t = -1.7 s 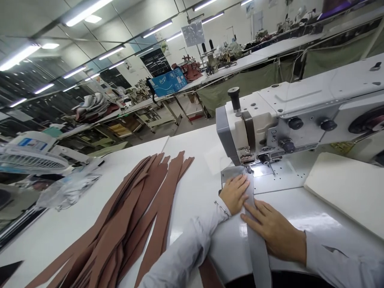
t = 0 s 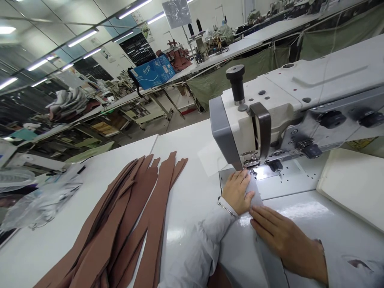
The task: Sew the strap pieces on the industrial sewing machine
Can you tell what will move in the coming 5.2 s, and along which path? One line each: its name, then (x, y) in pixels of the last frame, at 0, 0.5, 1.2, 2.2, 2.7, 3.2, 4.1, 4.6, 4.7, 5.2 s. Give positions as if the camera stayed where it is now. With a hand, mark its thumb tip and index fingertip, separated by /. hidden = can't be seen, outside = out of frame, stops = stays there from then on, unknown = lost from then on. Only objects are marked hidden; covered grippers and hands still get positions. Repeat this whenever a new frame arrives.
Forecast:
brown strap piece with grey backing: (260, 232) (261, 216) (262, 217) (259, 212) (258, 208) (252, 187) (253, 185) (264, 264) outside outside
thin white fabric panel: hidden hidden hidden hidden hidden outside outside (247, 219) (238, 224) (228, 227)
left hand: (254, 192)/(253, 177) (261, 208)/(258, 192) (261, 209)/(258, 191) (257, 196)/(255, 184) (253, 188)/(252, 181) (369, 225)/(377, 204) (366, 210)/(370, 212) (239, 257)/(244, 253) (231, 255)/(231, 254) (257, 213)/(259, 192)
right hand: (268, 232)/(249, 221) (263, 245)/(250, 233) (266, 247)/(253, 237) (267, 249)/(251, 237) (264, 244)/(250, 233) (261, 249)/(261, 249) (263, 254)/(266, 257) unknown

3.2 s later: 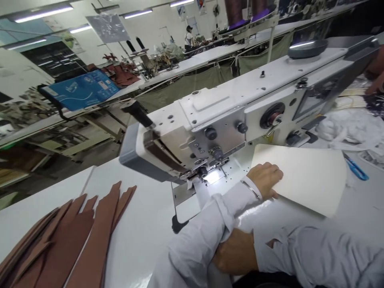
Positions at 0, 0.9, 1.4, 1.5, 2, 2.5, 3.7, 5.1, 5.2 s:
brown strap piece with grey backing: (205, 197) (204, 195) (216, 269) outside outside (220, 240) (221, 242) (215, 233) (215, 232)
thin white fabric panel: (303, 176) (303, 177) (194, 232) (191, 240) (181, 249) (179, 249) (183, 255) (178, 250) (177, 249)
left hand: (280, 197)/(280, 181) (276, 188)/(279, 187) (184, 276)/(193, 269) (181, 279)/(183, 277) (210, 221)/(210, 200) (212, 219)/(209, 201) (216, 218)/(212, 205) (216, 223)/(211, 209) (216, 223)/(211, 209)

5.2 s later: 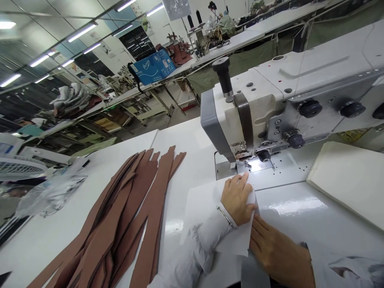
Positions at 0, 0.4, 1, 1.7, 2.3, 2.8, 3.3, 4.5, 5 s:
brown strap piece with grey backing: (255, 216) (255, 209) (254, 200) (251, 198) (250, 192) (249, 190) (249, 189) (246, 181) (244, 174)
thin white fabric panel: (218, 214) (215, 209) (217, 204) (214, 193) (216, 183) (216, 178) (215, 176) (209, 162) (205, 156)
left hand: (255, 207)/(252, 193) (254, 203)/(250, 187) (259, 202)/(249, 184) (242, 202)/(248, 179) (239, 190)/(246, 179) (239, 188)/(245, 179) (244, 183)/(244, 183) (244, 174)/(245, 172) (241, 165)/(242, 164)
right hand: (250, 240)/(237, 230) (252, 234)/(235, 224) (252, 235)/(244, 225) (251, 232)/(240, 219) (248, 225)/(239, 211) (248, 223)/(238, 210) (246, 221)/(237, 208) (235, 214)/(231, 195) (234, 202)/(229, 185)

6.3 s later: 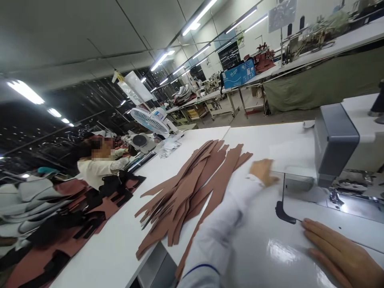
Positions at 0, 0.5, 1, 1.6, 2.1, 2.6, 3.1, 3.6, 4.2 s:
brown strap piece with grey backing: (297, 182) (317, 207) (304, 189) (290, 177) (292, 177) (293, 177) stops
brown strap piece with grey backing: hidden (215, 185) (344, 276) (323, 228) (322, 223) (327, 223) (326, 230) (325, 267) (326, 265)
thin white fabric panel: (291, 154) (291, 154) (291, 154) (291, 154) (291, 154) (288, 159) (286, 164) stops
left hand: (275, 181)/(270, 165) (220, 192)/(220, 185) (348, 270)/(365, 270) (308, 195)/(316, 191) (308, 189)/(318, 187) unknown
right hand: (313, 258)/(303, 234) (317, 251)/(308, 238) outside (327, 283)/(303, 248) (321, 273)/(305, 248) (319, 268)/(306, 248) (318, 262)/(306, 245) (334, 269)/(313, 239) (335, 255)/(314, 225)

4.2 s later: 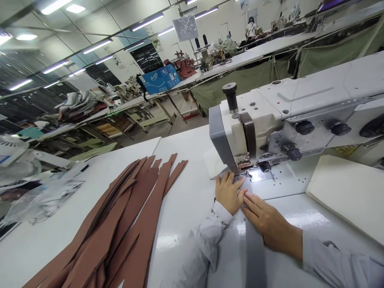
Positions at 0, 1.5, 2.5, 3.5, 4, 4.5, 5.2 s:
brown strap piece with grey backing: (254, 237) (253, 232) (252, 216) (246, 186) hidden hidden (258, 283)
thin white fabric panel: hidden hidden hidden outside outside (231, 224) (227, 222)
left hand: (245, 189)/(245, 180) (251, 193)/(249, 183) (253, 195)/(249, 184) (358, 219)/(351, 211) (369, 224)/(352, 227) (213, 251)/(218, 255) (226, 267)/(226, 244)
right hand: (257, 224)/(241, 208) (256, 239)/(242, 226) (255, 239)/(242, 225) (261, 259)/(260, 264) unknown

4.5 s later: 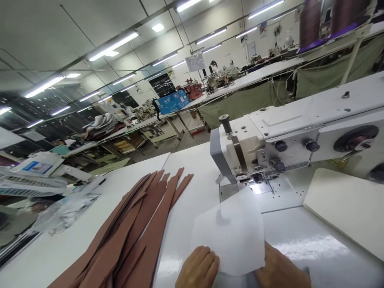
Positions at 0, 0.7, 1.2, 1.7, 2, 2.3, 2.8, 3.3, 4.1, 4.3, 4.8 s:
brown strap piece with grey backing: hidden outside (261, 246) (262, 247) (262, 246) (262, 244) (261, 242) (258, 237) (258, 231) (256, 229) (252, 219)
thin white fabric panel: (231, 234) (228, 233) (224, 237) (225, 239) (226, 238) (226, 238) (224, 238) (224, 233) (220, 228) (220, 224) (219, 213)
left hand: (213, 259)/(219, 265) (226, 277)/(227, 255) (252, 234)/(251, 210) (254, 233)/(253, 210) (254, 232)/(254, 211) (256, 234)/(254, 212) (256, 237)/(254, 213) (255, 233)/(252, 209) (256, 232)/(252, 207) (244, 235)/(251, 207) (244, 221)/(250, 202)

